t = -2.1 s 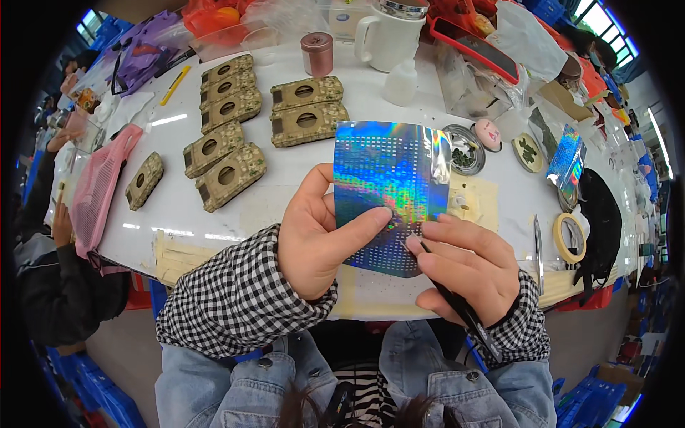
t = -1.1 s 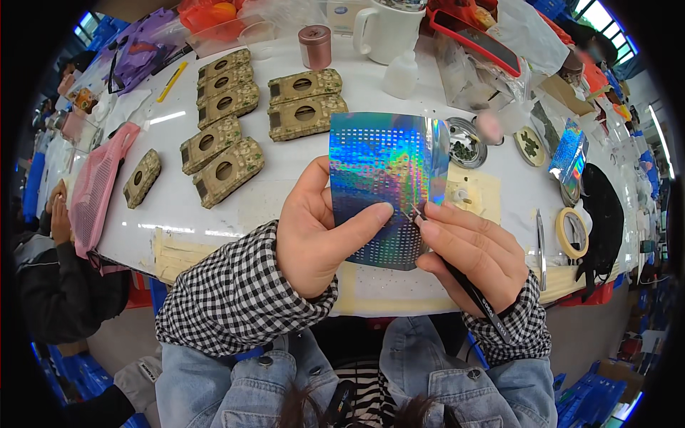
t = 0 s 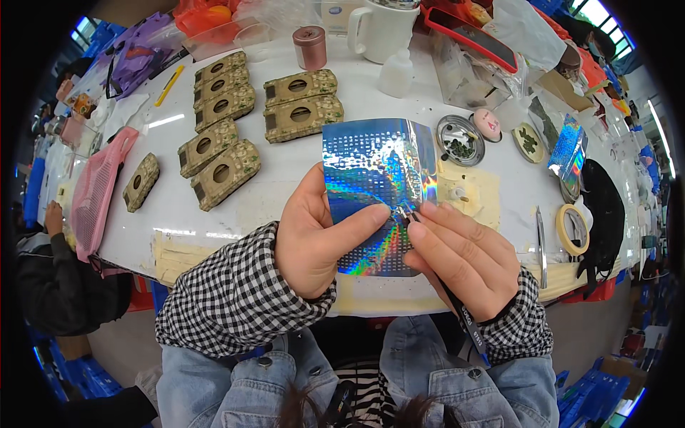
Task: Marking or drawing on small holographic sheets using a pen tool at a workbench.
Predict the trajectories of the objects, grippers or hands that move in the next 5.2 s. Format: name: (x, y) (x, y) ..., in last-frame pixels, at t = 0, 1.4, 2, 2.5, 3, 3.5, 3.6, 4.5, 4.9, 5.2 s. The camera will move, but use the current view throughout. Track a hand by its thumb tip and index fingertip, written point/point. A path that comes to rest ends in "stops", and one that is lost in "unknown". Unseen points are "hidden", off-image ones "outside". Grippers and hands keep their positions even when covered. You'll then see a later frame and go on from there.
blue holographic sticker sheet: (379, 195) (375, 184) (370, 179) (372, 181) (376, 185) (374, 182) (372, 182) (365, 183) stops
black tweezers: (451, 292) (497, 294) (478, 300) (510, 283) (471, 292) (459, 287) (460, 284) (448, 304) (438, 300) (442, 302)
left hand: (383, 208)/(374, 164) (372, 198)/(361, 155) (366, 190)/(356, 151) (367, 191)/(357, 151) (375, 200)/(361, 159) (373, 200)/(362, 158) (375, 198)/(364, 153) (366, 182)/(362, 142) (363, 180)/(364, 142) (360, 177)/(361, 141)
right hand: (410, 254)/(416, 226) (458, 285)/(462, 256) (460, 280)/(461, 260) (478, 272)/(481, 253) (419, 292)/(423, 244) (411, 274)/(411, 240) (413, 272)/(413, 237) (402, 301)/(406, 263) (396, 294)/(398, 260) (398, 293)/(399, 260)

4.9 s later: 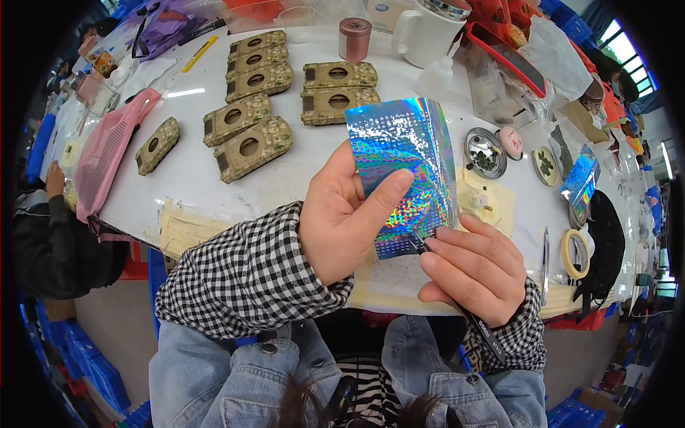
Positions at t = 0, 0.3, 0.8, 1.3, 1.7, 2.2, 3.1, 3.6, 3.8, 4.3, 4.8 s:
blue holographic sticker sheet: (405, 177) (404, 178) (410, 158) (410, 161) (412, 162) (411, 164) (419, 170) (421, 172) (418, 173) (410, 164) (400, 155)
black tweezers: (458, 301) (462, 303) (474, 292) (472, 292) (472, 292) (471, 291) (489, 291) (500, 270) (497, 270) (526, 275) (511, 274)
left hand: (404, 175)/(406, 138) (401, 172)/(403, 136) (414, 209)/(401, 132) (415, 216)/(403, 133) (414, 218)/(403, 132) (415, 216)/(404, 139) (419, 216)/(409, 145) (421, 224)/(416, 149) (420, 224)/(415, 149) (408, 206)/(397, 136) (388, 193)/(393, 141)
right hand: (417, 291)/(426, 257) (419, 290)/(428, 258) (430, 274)/(442, 239) (428, 275)/(439, 240) (428, 274)/(436, 240) (429, 274)/(436, 240) (440, 288)/(445, 252) (452, 276)/(450, 239) (451, 277)/(449, 240) (493, 274)/(486, 264) (484, 271)/(477, 266)

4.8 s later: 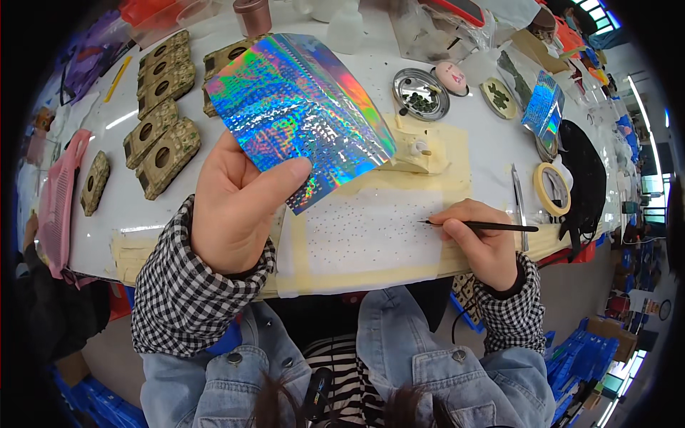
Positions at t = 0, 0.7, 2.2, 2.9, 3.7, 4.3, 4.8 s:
blue holographic sticker sheet: (301, 118) (298, 98) (302, 110) (313, 112) stops
black tweezers: (479, 225) (509, 226) (417, 253) (421, 250) (426, 251) (428, 256) (422, 261)
left hand: (293, 164)/(292, 105) (294, 135)/(309, 116) (320, 176)/(308, 122) (322, 177)/(311, 124) (323, 181)/(310, 121) stops
right hand: (446, 226)/(437, 221) (467, 229)/(461, 203) (363, 240)/(354, 194) (366, 243)/(355, 196) (368, 246)/(358, 197) (370, 254)/(359, 201) (367, 251)/(356, 205)

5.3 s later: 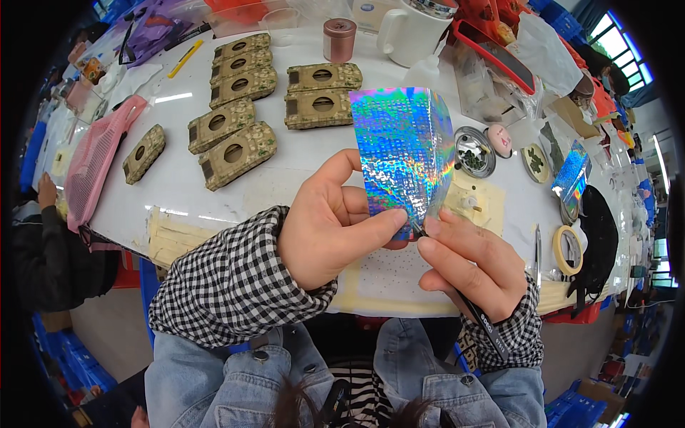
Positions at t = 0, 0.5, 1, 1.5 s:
blue holographic sticker sheet: (402, 159) (403, 160) (391, 153) (389, 151)
black tweezers: (461, 294) (461, 295) (492, 313) (483, 304)
left hand: (396, 215)/(391, 160) (398, 213)/(390, 165) (385, 199)/(372, 154) (377, 192)/(366, 140)
right hand: (417, 279)/(423, 240) (416, 281)/(421, 243) (460, 299)/(468, 277) (457, 288)/(463, 269)

